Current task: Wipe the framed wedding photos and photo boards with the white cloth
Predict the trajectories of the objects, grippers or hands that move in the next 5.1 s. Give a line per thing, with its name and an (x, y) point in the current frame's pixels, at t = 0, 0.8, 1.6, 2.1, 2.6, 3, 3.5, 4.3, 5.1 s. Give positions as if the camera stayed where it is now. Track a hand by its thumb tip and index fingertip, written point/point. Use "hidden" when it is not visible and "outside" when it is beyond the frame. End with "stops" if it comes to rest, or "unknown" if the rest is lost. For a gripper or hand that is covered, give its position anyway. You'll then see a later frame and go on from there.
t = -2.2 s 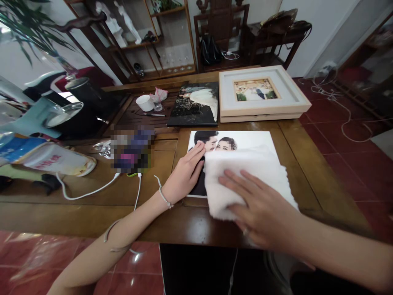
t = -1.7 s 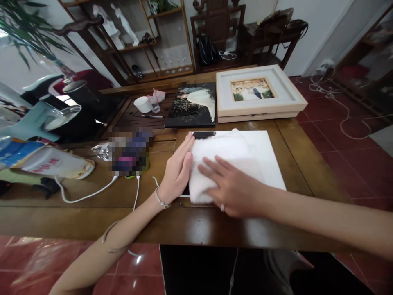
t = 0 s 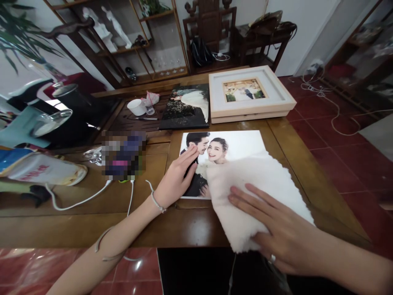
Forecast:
white cloth: (258, 197) (259, 173) (251, 140) (250, 164) (242, 158) (239, 163) (232, 157) (218, 157) (209, 133)
left hand: (197, 164)/(204, 150) (196, 165)/(204, 150) (196, 165)/(203, 151) (196, 165)/(203, 151) (196, 164)/(203, 150) (195, 165)/(202, 151) (195, 165)/(204, 149) (183, 156)/(185, 135) (196, 164)/(205, 152)
right hand: (257, 233)/(258, 239) (256, 209)/(251, 210) (245, 163)/(238, 161) (242, 193)/(234, 190) (230, 189)/(223, 185) (227, 193)/(219, 186) (221, 190)/(211, 182) (210, 190)/(201, 182) (201, 147)/(202, 152)

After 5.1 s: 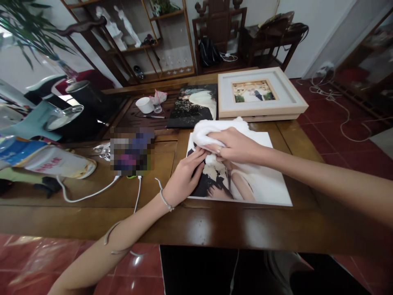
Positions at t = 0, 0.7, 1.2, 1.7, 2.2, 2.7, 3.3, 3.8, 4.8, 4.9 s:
white cloth: (220, 134) (270, 134) (267, 202) (265, 132) (271, 205) (258, 131) (258, 195) (246, 134) (240, 138) (241, 155)
right hand: (212, 147)/(212, 153) (262, 138)/(267, 146) (266, 237)/(267, 241) (257, 144)/(255, 147) (270, 243)/(278, 255) (250, 146)/(243, 146) (249, 231)/(247, 227) (234, 154)/(228, 153) (228, 163)/(221, 157) (229, 187)/(220, 177)

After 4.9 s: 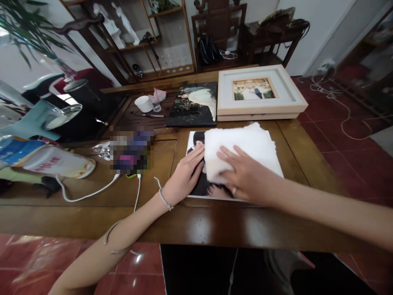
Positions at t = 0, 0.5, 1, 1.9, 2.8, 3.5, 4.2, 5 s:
white cloth: (241, 153) (259, 153) (227, 200) (215, 131) (271, 198) (268, 144) (257, 132) (251, 165)
left hand: (203, 163)/(213, 148) (204, 164)/(212, 149) (189, 151)/(197, 135) (206, 164)/(214, 150) unknown
right hand: (228, 186)/(220, 176) (243, 179)/(235, 172) (223, 235)/(220, 226) (207, 143)/(208, 150) (269, 235)/(270, 241) (259, 167)/(253, 166) (249, 149)/(242, 148) (241, 195)/(236, 190)

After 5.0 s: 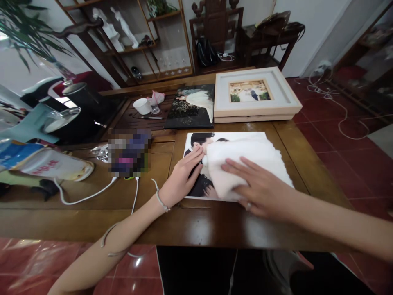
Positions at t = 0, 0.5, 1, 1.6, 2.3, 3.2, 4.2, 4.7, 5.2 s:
white cloth: (247, 166) (246, 157) (241, 154) (245, 180) (228, 152) (212, 132) (261, 149) (257, 171) (255, 140)
left hand: (202, 165)/(210, 152) (202, 165)/(210, 151) (202, 165)/(210, 151) (202, 165)/(210, 151) (194, 157)/(200, 141) (203, 165)/(208, 151) stops
right hand: (236, 196)/(232, 191) (233, 189)/(228, 183) (229, 181)/(223, 175) (228, 219)/(222, 208) (217, 183)/(210, 176) (202, 146)/(205, 152) (254, 174)/(251, 177) (253, 202)/(248, 201) (250, 162)/(244, 165)

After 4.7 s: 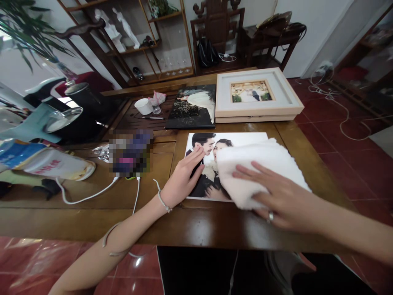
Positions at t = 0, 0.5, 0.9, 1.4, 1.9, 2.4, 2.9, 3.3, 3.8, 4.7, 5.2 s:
white cloth: (259, 172) (256, 141) (256, 201) (246, 131) (249, 199) (238, 134) (248, 199) (242, 143) (239, 206) (221, 132) (267, 160)
left hand: (204, 166)/(211, 151) (204, 165)/(210, 151) (204, 166)/(210, 151) (203, 166)/(210, 150) (202, 165)/(209, 150) (203, 165)/(210, 150) (201, 165)/(209, 150) (200, 162)/(208, 148) (194, 158)/(204, 146) (203, 166)/(211, 153) (204, 166)/(211, 152)
right hand: (255, 203)/(250, 202) (252, 163)/(246, 166) (254, 242)/(246, 236) (238, 143)/(240, 149) (241, 239)/(237, 236) (226, 153)/(221, 154) (232, 242)/(233, 235) (225, 165)/(220, 161) (234, 258)/(230, 245) (213, 145)/(218, 152) (260, 190)/(254, 191)

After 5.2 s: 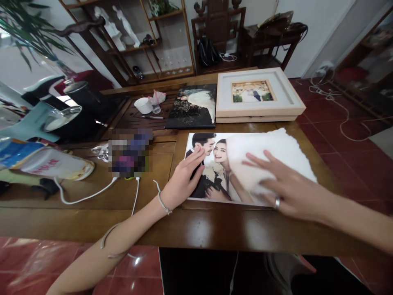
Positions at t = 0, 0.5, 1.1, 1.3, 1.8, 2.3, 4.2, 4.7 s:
white cloth: (269, 161) (254, 144) (249, 192) (248, 145) (220, 198) (223, 153) hidden (254, 154)
white photo board of smiling wedding couple: (233, 167) (234, 167) (233, 168) (233, 168) (232, 168) (241, 171) (236, 173) (222, 174)
left hand: (204, 167)/(212, 153) (204, 167)/(211, 153) (201, 167)/(210, 153) (204, 166)/(211, 152) (175, 141)/(176, 136) (173, 141)/(192, 143) (182, 143)/(188, 146) (188, 145)/(191, 149)
right hand: (261, 191)/(255, 192) (246, 163)/(239, 165) (239, 229)/(235, 226) (235, 161)/(229, 163) (225, 242)/(222, 232) (212, 188)/(207, 181) unknown

